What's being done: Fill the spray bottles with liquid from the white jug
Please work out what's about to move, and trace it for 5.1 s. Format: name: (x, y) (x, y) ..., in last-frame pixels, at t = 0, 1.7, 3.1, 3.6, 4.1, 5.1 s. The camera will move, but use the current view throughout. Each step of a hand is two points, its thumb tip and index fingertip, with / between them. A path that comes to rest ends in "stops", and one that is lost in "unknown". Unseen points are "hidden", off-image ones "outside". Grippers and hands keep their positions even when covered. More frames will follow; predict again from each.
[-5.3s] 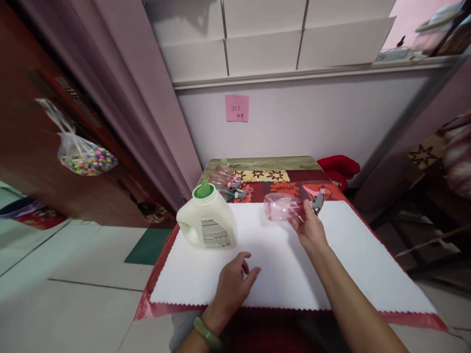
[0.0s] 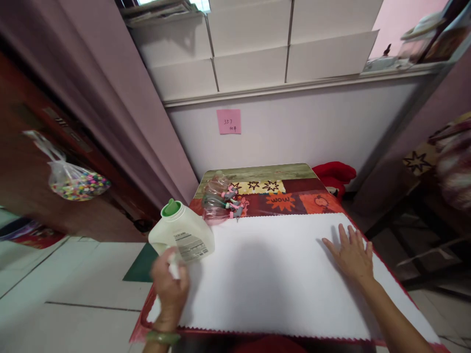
translucent pink spray bottle: (215, 216) (215, 216) (215, 216) (215, 216) (215, 216) (259, 252)
pink and grey spray head with tube: (238, 209) (238, 209) (238, 209) (237, 208) (233, 207) (259, 231)
left hand: (184, 260)/(175, 247) (255, 238)/(253, 220) (246, 264)/(246, 251) stops
right hand: (325, 240)/(341, 227) (254, 241)/(243, 226) (247, 223)/(251, 228) (236, 209)/(242, 215) (233, 205)/(239, 209) (265, 228)/(266, 221)

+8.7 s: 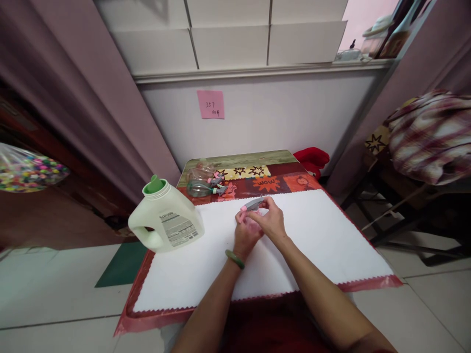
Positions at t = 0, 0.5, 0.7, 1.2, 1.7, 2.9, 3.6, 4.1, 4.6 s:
translucent pink spray bottle: (252, 222) (252, 222) (249, 211) (250, 211) (250, 210) (250, 209) (250, 212) (254, 209) (253, 210)
pink and grey spray head with tube: (253, 205) (257, 205) (257, 194) (264, 180) (292, 174) (299, 200) stops
right hand: (249, 211)/(256, 206) (253, 211)/(250, 202) (250, 200)/(250, 194) (254, 180)/(257, 178) (278, 169)/(281, 170) (301, 204)/(303, 198) (246, 225)/(259, 200) (247, 220)/(266, 200) (264, 219)/(273, 201)

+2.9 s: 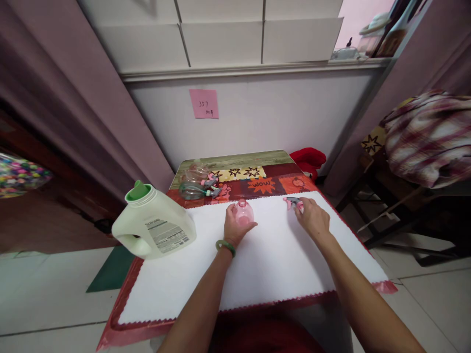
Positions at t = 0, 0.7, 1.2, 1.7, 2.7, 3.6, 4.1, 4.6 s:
white jug with green spout: (155, 225) (155, 225) (155, 225) (155, 228) (193, 216) (192, 214) (179, 220) (172, 235)
left hand: (254, 222)/(235, 205) (191, 248)/(183, 240) (134, 245)/(120, 244) (138, 232)/(137, 237) (163, 219)/(163, 220) (154, 228)/(163, 218) (134, 244)/(149, 224) (127, 260)/(140, 237)
right hand: (296, 208)/(298, 201) (238, 230)/(253, 204) (241, 225)/(260, 203) (257, 224)/(266, 206) (197, 235)/(203, 213) (197, 234)/(203, 214) (196, 236)/(194, 219) (212, 224)/(212, 220)

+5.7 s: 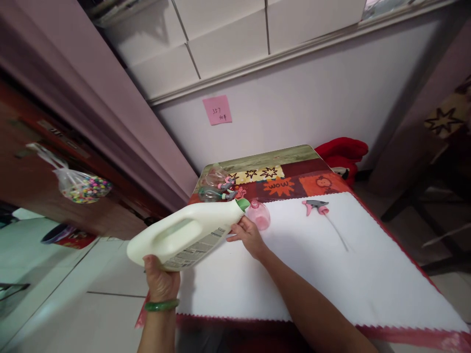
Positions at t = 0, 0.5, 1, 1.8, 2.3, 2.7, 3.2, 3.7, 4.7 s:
left hand: (148, 252)/(161, 233) (152, 248)/(162, 231) (150, 247)/(160, 232) (151, 241)/(159, 230) stops

